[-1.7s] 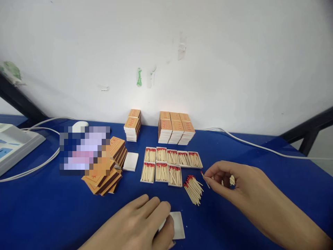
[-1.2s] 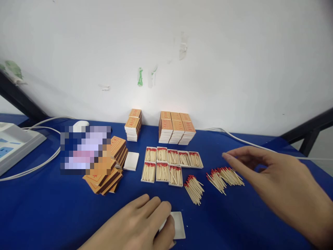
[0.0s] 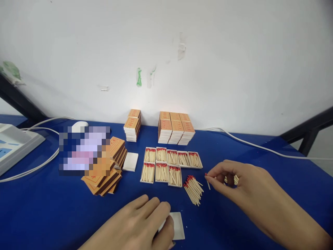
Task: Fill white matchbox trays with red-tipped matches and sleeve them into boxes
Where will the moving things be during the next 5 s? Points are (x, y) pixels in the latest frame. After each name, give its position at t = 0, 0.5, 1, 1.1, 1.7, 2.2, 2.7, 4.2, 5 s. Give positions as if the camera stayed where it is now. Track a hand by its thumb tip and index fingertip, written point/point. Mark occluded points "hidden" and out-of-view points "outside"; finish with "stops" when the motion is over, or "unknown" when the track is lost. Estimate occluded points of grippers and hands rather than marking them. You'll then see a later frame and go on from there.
left hand: (174, 228)/(170, 223) (172, 230)/(167, 225) (172, 230)/(169, 223) (170, 230)/(167, 226) (169, 233)/(166, 229) (173, 229)/(168, 224) (169, 225)/(168, 223) (169, 229)/(165, 229) (169, 229)/(165, 227)
right hand: (209, 175)/(208, 180) (206, 171)/(208, 178) (210, 175)/(212, 183) (211, 173)/(213, 182) (197, 181)/(200, 191) (201, 174)/(207, 183) (200, 178)/(208, 185) (206, 177)/(210, 182) (209, 176)/(211, 186)

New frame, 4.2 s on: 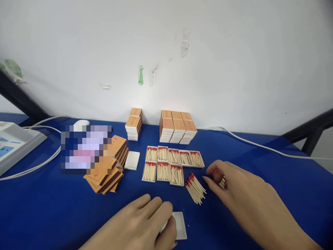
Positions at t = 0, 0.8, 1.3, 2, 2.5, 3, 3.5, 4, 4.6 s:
left hand: (171, 227)/(167, 228) (171, 228)/(167, 225) (170, 228)/(166, 227) (169, 228)/(167, 228) (171, 220)/(170, 219) (169, 223)/(170, 221) (169, 223)/(169, 218) (171, 224)/(170, 220) (167, 224)/(168, 221)
right hand: (208, 176)/(212, 181) (211, 175)/(213, 185) (209, 174)/(214, 183) (211, 177)/(218, 184) (207, 178)/(216, 191) (201, 180)/(213, 194) stops

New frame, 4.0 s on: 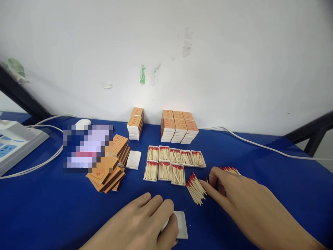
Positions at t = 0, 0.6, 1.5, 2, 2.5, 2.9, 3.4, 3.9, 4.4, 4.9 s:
left hand: (172, 224)/(171, 220) (169, 223)/(169, 221) (168, 225)/(167, 226) stops

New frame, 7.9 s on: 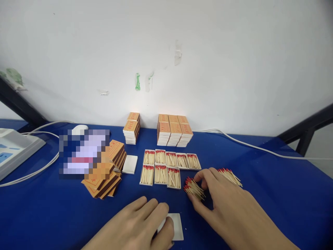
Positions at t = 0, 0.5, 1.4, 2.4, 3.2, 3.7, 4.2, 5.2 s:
white matchbox tray: (172, 226) (170, 223) (173, 220) (174, 222) (172, 219) (171, 218) (172, 217) (168, 217)
large bunch of red-tipped matches: (195, 189) (199, 188) (190, 218) (175, 222) (173, 219) (172, 219) (173, 219) (168, 217)
left hand: (165, 228)/(165, 229) (164, 224)/(165, 225) (155, 225)/(172, 210) (161, 229)/(173, 209) (161, 225)/(168, 221) (158, 222)/(164, 224) (160, 223)/(166, 224) (166, 225)/(167, 215)
right hand: (194, 187)/(199, 192) (197, 181)/(202, 196) (192, 216)/(189, 224) (182, 222)/(175, 225) (180, 225)/(178, 222) (193, 184)/(199, 184) (190, 192)/(198, 204) (177, 220)/(178, 225)

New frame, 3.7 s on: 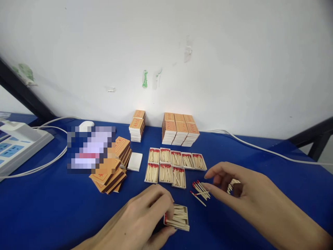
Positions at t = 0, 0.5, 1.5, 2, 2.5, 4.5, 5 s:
small bunch of red-tipped matches: (201, 191) (198, 194) hidden hidden hidden (201, 198) (201, 198)
left hand: (162, 220)/(169, 222) (165, 221)/(171, 222) (171, 223)/(172, 213) (169, 224)/(171, 215) (167, 222)/(171, 216) unknown
right hand: (200, 184)/(205, 185) (196, 192)/(203, 204) (182, 218)/(183, 224) (181, 224)/(180, 227) (178, 208)/(179, 220) (193, 197)/(201, 199) (194, 192)/(203, 201)

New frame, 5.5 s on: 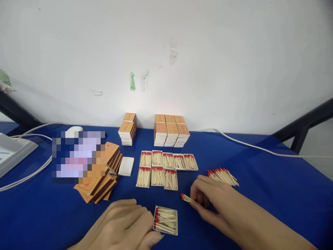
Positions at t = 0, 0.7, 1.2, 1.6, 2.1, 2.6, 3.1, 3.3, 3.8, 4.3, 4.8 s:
small bunch of red-tipped matches: (188, 199) (191, 196) (168, 216) hidden hidden hidden hidden hidden hidden hidden hidden
left hand: (158, 223)/(144, 241) (153, 209)/(152, 204) (151, 228)/(161, 207) (154, 227)/(162, 209) (153, 210)/(156, 216) (157, 209)/(159, 218) (159, 213)/(165, 219) (160, 222)/(162, 215) (160, 222)/(164, 218) (160, 222)/(162, 219) (160, 220)/(156, 217)
right hand: (188, 198)/(196, 210) (195, 198)/(198, 207) (185, 215)/(176, 225) (174, 216)/(170, 223) (175, 214)/(171, 221) (168, 214)/(168, 217) (174, 217)/(167, 212) (173, 214)/(168, 211) (171, 213)/(174, 218) (172, 208)/(174, 216) (171, 209)/(172, 214)

